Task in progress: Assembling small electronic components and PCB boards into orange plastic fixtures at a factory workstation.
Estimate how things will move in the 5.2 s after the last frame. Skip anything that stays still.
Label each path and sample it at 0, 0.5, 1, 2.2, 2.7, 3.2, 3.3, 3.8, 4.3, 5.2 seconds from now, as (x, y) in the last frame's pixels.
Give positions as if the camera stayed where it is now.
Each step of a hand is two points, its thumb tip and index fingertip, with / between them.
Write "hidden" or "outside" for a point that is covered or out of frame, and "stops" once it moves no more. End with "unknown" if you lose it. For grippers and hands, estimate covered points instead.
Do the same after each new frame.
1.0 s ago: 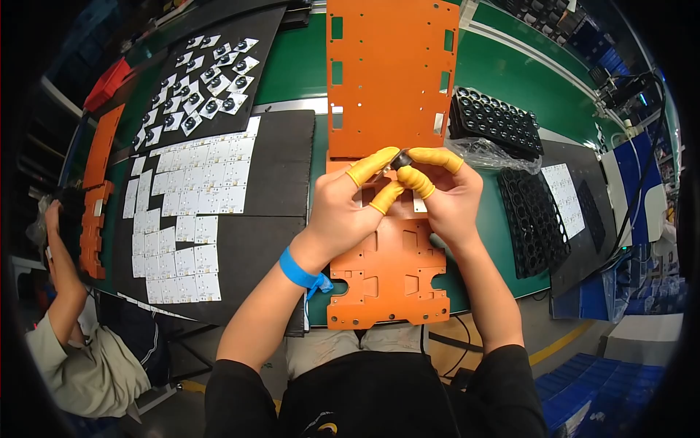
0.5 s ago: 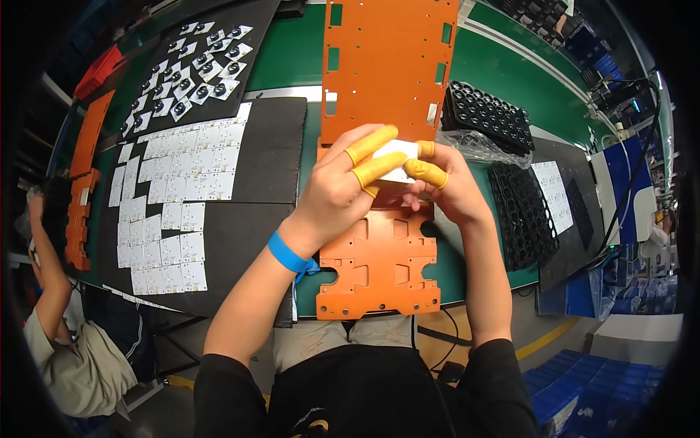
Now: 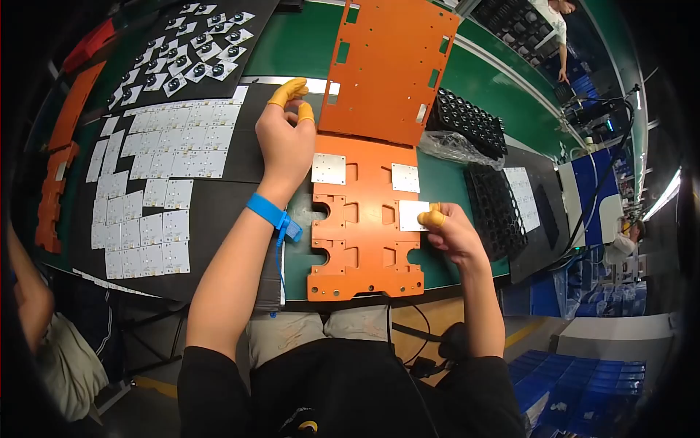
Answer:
white square circuit board: hidden hidden hidden hidden (319, 107) (359, 141) (351, 141) (370, 140) (381, 138) (388, 139)
small black round lens: hidden hidden hidden hidden (392, 123) (387, 143) (380, 144) (380, 145) (383, 145) hidden
left hand: (306, 105)/(304, 81) (301, 110)/(295, 93) (288, 119)/(274, 102) (299, 128)/(299, 117) (336, 110)/(332, 91) (368, 151)/(366, 121) (364, 149)/(362, 127) (364, 153)/(373, 135) (358, 158)/(376, 134) (376, 154)/(377, 149)
right hand: (421, 214)/(427, 221) (417, 213)/(424, 222) (415, 214)/(417, 208) (491, 117)/(498, 111) (393, 136)/(400, 113) (388, 158)/(394, 134) (384, 159)/(390, 136) (379, 157)/(390, 144) (384, 159)/(390, 148) (389, 155)/(404, 148)

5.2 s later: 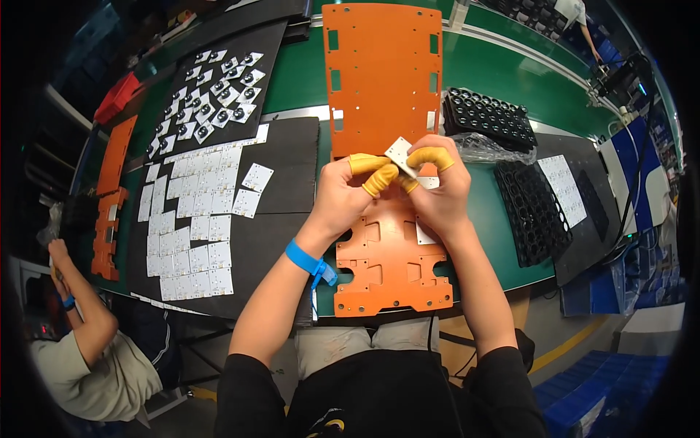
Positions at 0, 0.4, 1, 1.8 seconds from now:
white square circuit board: (401, 154) (387, 157) (342, 211) (340, 227)
left hand: (389, 172)/(392, 166) (382, 170)/(387, 168) (332, 211)/(332, 215) (305, 206)/(294, 200)
right hand: (404, 171)/(415, 162) (401, 179)/(404, 163) (403, 152)/(413, 132) (405, 152)/(405, 141)

